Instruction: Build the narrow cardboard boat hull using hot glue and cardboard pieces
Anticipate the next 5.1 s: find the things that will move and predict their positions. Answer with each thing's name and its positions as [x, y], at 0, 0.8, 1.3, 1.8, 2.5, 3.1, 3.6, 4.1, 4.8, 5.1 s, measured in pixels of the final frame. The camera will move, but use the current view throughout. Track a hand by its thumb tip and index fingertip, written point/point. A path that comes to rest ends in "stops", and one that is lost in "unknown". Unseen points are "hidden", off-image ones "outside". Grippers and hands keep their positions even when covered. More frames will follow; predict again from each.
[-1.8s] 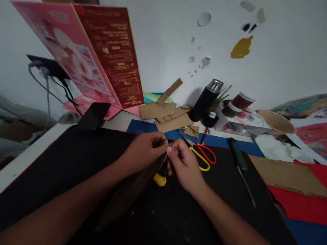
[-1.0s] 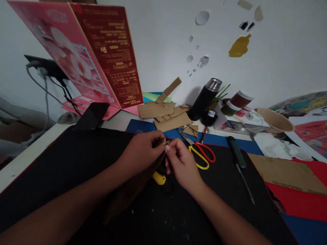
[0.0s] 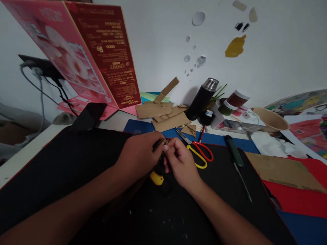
narrow cardboard boat hull: [133, 189] [134, 188] [134, 189] [133, 188] [133, 188] [130, 186] [131, 185] [131, 183] [141, 175] [146, 174]
left hand: [161, 144]/[160, 149] [163, 144]/[162, 149] [163, 144]/[162, 150] [163, 144]/[162, 150] [163, 145]/[163, 150] [163, 144]/[163, 150] [163, 144]/[164, 148] [162, 139]/[162, 142] [166, 137]/[165, 134] [168, 139]/[165, 127]
right hand: [163, 145]/[166, 153] [163, 145]/[167, 154] [164, 145]/[167, 154] [164, 146]/[167, 154] [163, 146]/[167, 155] [163, 145]/[166, 154] [163, 145]/[166, 154] [162, 144]/[163, 151] [158, 148]/[158, 150] [165, 143]/[165, 147]

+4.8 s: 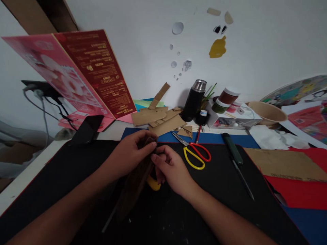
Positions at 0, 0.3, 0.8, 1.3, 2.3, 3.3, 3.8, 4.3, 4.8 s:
narrow cardboard boat hull: [135, 182] [140, 180] [138, 179] [135, 183] [132, 187] [132, 190] stops
left hand: [158, 143]/[158, 139] [159, 144]/[158, 132] [157, 146]/[157, 142] [152, 145]/[153, 141] [153, 145]/[148, 148] [152, 147]/[148, 150] stops
right hand: [150, 154]/[153, 156] [156, 148]/[160, 152] [158, 147]/[161, 150] [156, 148]/[156, 151] [155, 151]/[158, 152] [154, 151]/[155, 153] stops

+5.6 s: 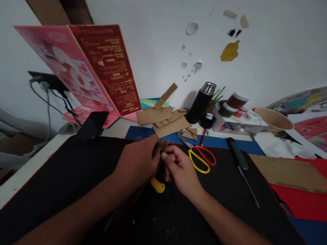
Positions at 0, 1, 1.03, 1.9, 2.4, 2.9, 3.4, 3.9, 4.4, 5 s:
narrow cardboard boat hull: [138, 191] [139, 190] [139, 190] [137, 189] [136, 187] [144, 182] [150, 177] [136, 161] [121, 141] [109, 137]
yellow hot glue gun: [155, 184] [155, 184] [155, 184] [155, 184] [155, 184] [155, 184] [155, 184] [155, 184] [146, 170] [152, 158]
left hand: [157, 149]/[154, 151] [158, 150]/[154, 152] [158, 150]/[154, 152] [158, 149]/[155, 152] [161, 146]/[155, 150] [167, 145]/[160, 147] [168, 154]/[167, 148] unknown
right hand: [161, 153]/[161, 156] [161, 153]/[161, 156] [161, 153]/[161, 156] [161, 153]/[162, 156] [161, 152]/[162, 155] [167, 147]/[165, 152] [168, 146]/[166, 151] [159, 158]/[156, 156] [144, 193]/[152, 158] [153, 169]/[154, 162]

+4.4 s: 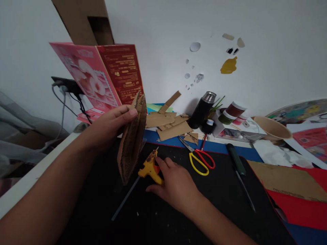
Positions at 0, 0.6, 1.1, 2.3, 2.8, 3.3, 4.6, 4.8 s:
narrow cardboard boat hull: [132, 140] [125, 135] [134, 143] [143, 153] [145, 158] [141, 161] [129, 166] [130, 166]
yellow hot glue gun: [150, 168] [156, 158] [183, 140] [187, 145] [183, 146] [183, 146] [171, 153] [171, 154]
left hand: [140, 111]/[141, 118] [127, 100]/[136, 111] [141, 112]/[147, 121] [153, 119]/[157, 136] [159, 124]/[160, 135] [159, 126]/[162, 136] [160, 135]/[163, 135] [161, 136]/[162, 139]
right hand: [147, 189]/[155, 158] [157, 167]/[157, 161] [181, 139]/[178, 158] [182, 144]/[169, 152] [174, 149]/[174, 165] [173, 150]/[170, 153] [167, 157]/[169, 159] [167, 157]/[169, 160]

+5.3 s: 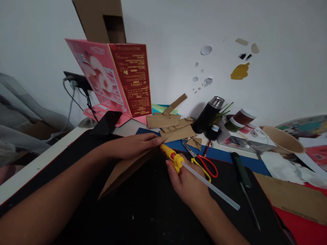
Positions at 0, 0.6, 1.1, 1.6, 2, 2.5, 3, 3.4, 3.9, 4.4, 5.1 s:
yellow hot glue gun: [173, 157] [175, 156] [173, 157] [176, 156] [178, 155] [180, 153] [180, 153] [179, 153] [181, 153] [178, 154] [175, 157]
right hand: [168, 161]/[172, 164] [171, 159]/[174, 163] [168, 161]/[172, 164] [170, 159]/[174, 162] [171, 158]/[175, 160] [174, 156]/[177, 159] [175, 157]/[176, 157] [174, 156]/[176, 159] [175, 156]/[177, 158] [173, 158]/[174, 161] [170, 161]/[172, 165]

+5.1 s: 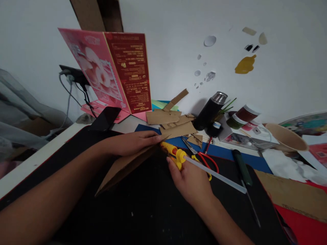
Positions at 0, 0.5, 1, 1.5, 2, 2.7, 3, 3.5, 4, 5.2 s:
yellow hot glue gun: [175, 154] [177, 152] [177, 152] [177, 152] [179, 151] [181, 150] [181, 149] [181, 149] [180, 150] [183, 148]
right hand: [170, 158]/[172, 163] [172, 156]/[173, 159] [171, 157]/[173, 159] [172, 156]/[174, 159] [173, 156]/[174, 156] [175, 154]/[177, 158] [176, 153]/[177, 156] [176, 154]/[176, 156] [176, 154]/[176, 156] [178, 152]/[178, 157]

